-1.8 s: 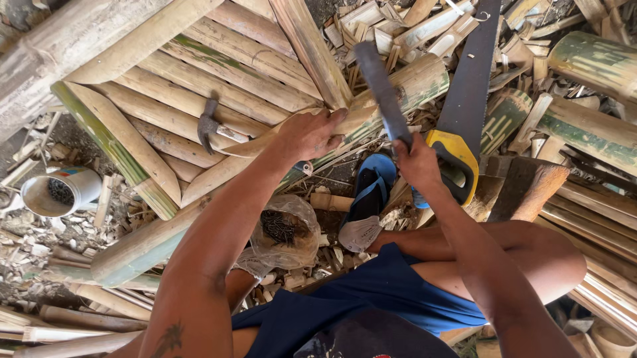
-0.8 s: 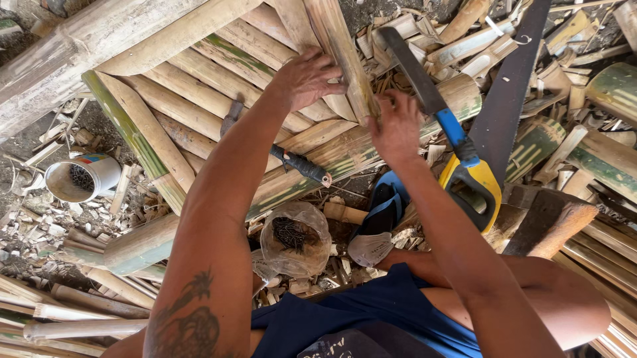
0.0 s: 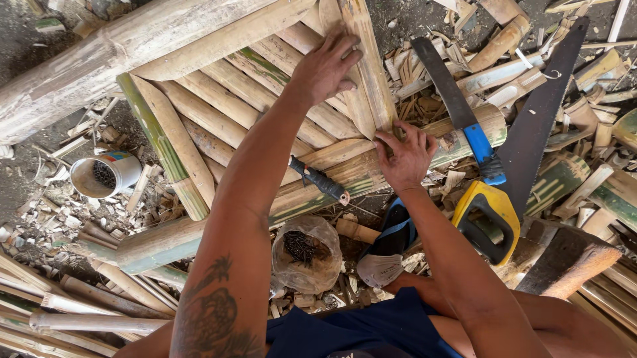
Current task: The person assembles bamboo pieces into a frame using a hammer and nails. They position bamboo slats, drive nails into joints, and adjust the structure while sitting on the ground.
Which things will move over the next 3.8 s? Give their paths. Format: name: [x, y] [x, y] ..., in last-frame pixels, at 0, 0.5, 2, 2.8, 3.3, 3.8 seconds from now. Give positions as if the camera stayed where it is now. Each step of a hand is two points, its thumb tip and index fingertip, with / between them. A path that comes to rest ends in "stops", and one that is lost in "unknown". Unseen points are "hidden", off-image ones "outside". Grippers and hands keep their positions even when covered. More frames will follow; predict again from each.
claw hammer: [297, 165] [297, 165] [363, 73] outside [363, 6] [325, 12]
bamboo slat with pointed ends: [347, 68] [348, 76] [332, 84] [340, 58] stops
left hand: [353, 90]/[363, 46] [344, 103]/[355, 64] [343, 87]/[341, 71] [342, 28]/[337, 23] [332, 19]/[327, 16] [335, 22]/[328, 18]
right hand: [375, 144]/[378, 136] [376, 146]/[376, 134] [386, 80]/[393, 45] [369, 18]/outside [401, 49]/[390, 5] [384, 68]/[348, 18]

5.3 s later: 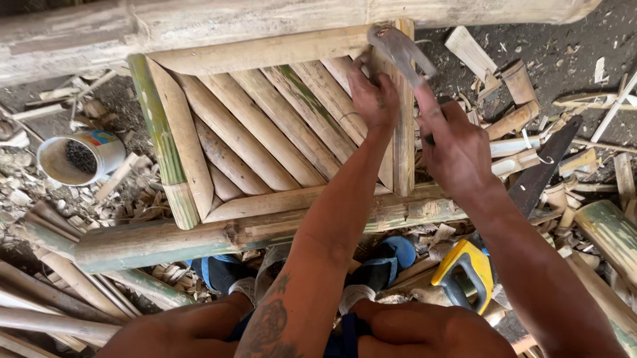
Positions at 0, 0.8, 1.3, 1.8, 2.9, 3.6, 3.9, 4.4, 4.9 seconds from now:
claw hammer: [418, 85] [409, 86] [430, 95] [435, 96] [431, 242] [430, 204] [430, 203] [414, 196] [402, 191]
left hand: [377, 70]/[369, 59] [369, 79]/[351, 57] [369, 86]/[349, 57] [368, 79]/[359, 50] [321, 278]/[321, 278] [372, 174]/[372, 163] [378, 163]/[376, 154] [385, 164]/[381, 152] [380, 161]/[376, 140]
right hand: [426, 121]/[416, 80] [425, 133]/[416, 93] [431, 118]/[429, 84] [435, 137]/[447, 95] [431, 265]/[440, 243] [428, 228]/[440, 205] [430, 223]/[441, 199] [424, 226]/[419, 199] [417, 222]/[407, 193]

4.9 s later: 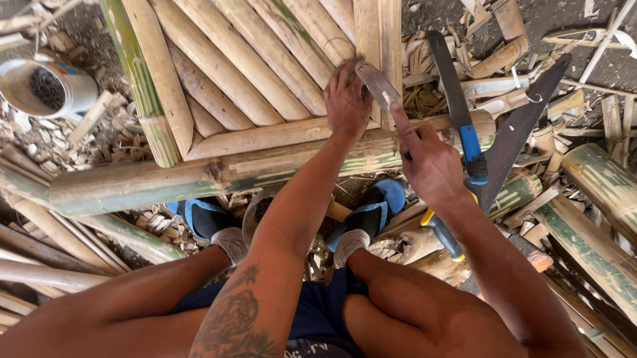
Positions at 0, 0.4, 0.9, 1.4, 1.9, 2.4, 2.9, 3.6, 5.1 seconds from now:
claw hammer: [391, 104] [390, 111] [408, 107] [407, 100] [408, 110] [479, 163] [505, 200] [468, 198] [468, 195]
small bamboo block: hidden hidden hidden hidden hidden [436, 124] [467, 130] [403, 148] [430, 162]
left hand: [369, 89]/[364, 65] [373, 116]/[353, 66] [374, 111]/[354, 60] [374, 109]/[354, 58] [373, 112]/[353, 62] [409, 156]/[421, 130] [441, 158]/[446, 127] [399, 159]/[401, 170] [416, 171]/[428, 153]
right hand: [406, 140]/[396, 102] [409, 145]/[393, 111] [412, 141]/[411, 107] [415, 143]/[413, 106] [415, 147]/[412, 107] [466, 180]/[479, 172] [477, 209]/[483, 211] [457, 218]/[473, 200] [450, 211]/[482, 191]

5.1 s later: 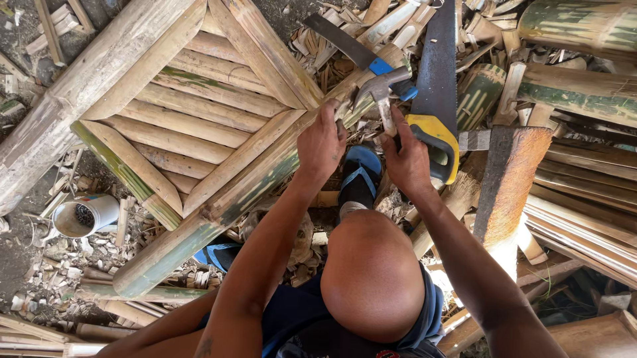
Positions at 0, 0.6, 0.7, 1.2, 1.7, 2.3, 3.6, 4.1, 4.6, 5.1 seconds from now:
machete with blue handle: [363, 57] [363, 57] [363, 57] [363, 57] [363, 57] [363, 57] [363, 57] [373, 60] [384, 112] hidden
claw hammer: [386, 115] [382, 149] [380, 145] [372, 152] [365, 162] [327, 126] [420, 168] stops
bamboo frame with diagonal slat panel: [197, 109] [197, 109] [197, 109] [197, 109] [197, 109] [197, 109] [197, 109] [197, 109] [197, 109] [210, 113]
bamboo slat with pointed ends: [254, 52] [254, 52] [254, 52] [254, 52] [254, 52] [254, 52] [254, 52] [254, 52] [254, 52] [241, 18]
small bamboo block: [341, 109] [336, 120] hidden hidden hidden [66, 204] [350, 165] hidden hidden hidden
left hand: [339, 123]/[332, 104] [321, 141]/[329, 116] [324, 147]/[333, 121] [332, 149]/[337, 132] [321, 156]/[322, 145] [83, 205]/[80, 205] [341, 167]/[343, 144] [261, 166]/[261, 154] [204, 147]/[203, 137] [127, 145]/[92, 152]
right hand: [382, 138]/[396, 105] [380, 166]/[382, 138] [377, 163]/[382, 135] [372, 169]/[375, 142] [363, 180]/[362, 155] [308, 162]/[300, 136] [418, 170]/[418, 166] [402, 93]/[416, 79] [303, 78]/[305, 56] [91, 52]/[99, 27]

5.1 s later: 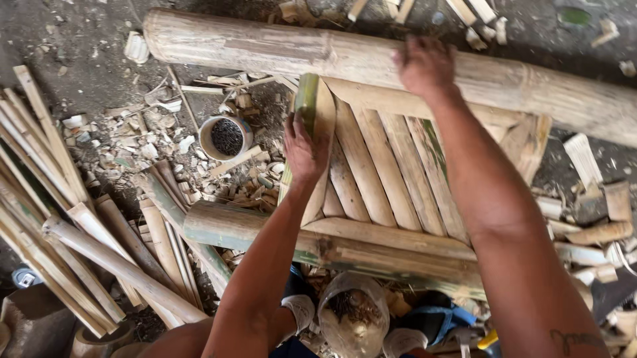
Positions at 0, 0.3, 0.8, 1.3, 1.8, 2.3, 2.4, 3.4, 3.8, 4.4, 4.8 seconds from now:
bamboo frame with diagonal slat panel: [398, 167] [403, 176] [416, 229] outside outside hidden hidden hidden hidden outside outside
bamboo slat with pointed ends: [512, 147] [519, 160] hidden hidden hidden hidden hidden hidden hidden hidden hidden
left hand: [324, 130]/[295, 107] [313, 107]/[294, 107] [221, 169]/[249, 153] outside unknown
right hand: [392, 48]/[414, 32] [401, 55]/[423, 51] [446, 146]/[500, 91] [520, 318]/[497, 329] outside/[525, 341] unknown

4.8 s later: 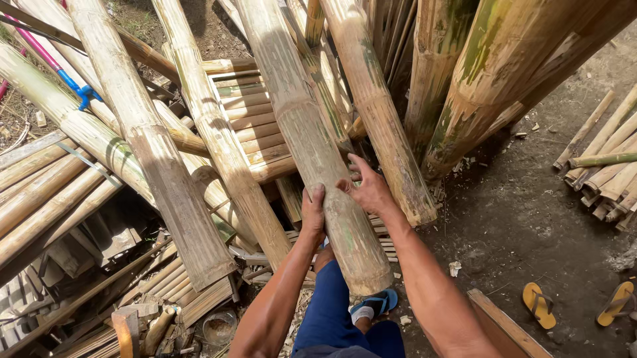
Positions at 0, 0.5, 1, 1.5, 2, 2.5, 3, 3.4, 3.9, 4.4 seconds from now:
bamboo frame with diagonal slat panel: [309, 134] [310, 107] [323, 127] [343, 155] [354, 170] [345, 171] [361, 172] [397, 181] [421, 180] [421, 180]
open bamboo frame with crossbars: [378, 109] [366, 91] [363, 110] [395, 193] [411, 237] [415, 236] [424, 278] [445, 309] [469, 321] [432, 323]
left hand: [322, 187]/[320, 179] [353, 218]/[339, 202] [348, 206]/[336, 193] [355, 188]/[341, 178] [359, 189]/[342, 176] [353, 195]/[338, 183] [373, 195]/[358, 182] [405, 189]/[373, 178] [412, 200]/[394, 180] [421, 300]/[414, 287]
right hand: [338, 189]/[353, 159] [386, 183]/[407, 166] [396, 198]/[408, 178] [437, 323]/[450, 292] [442, 319]/[458, 279] [418, 280]/[445, 248] outside/[464, 348] outside [453, 343]/[490, 330] [425, 317]/[449, 305]

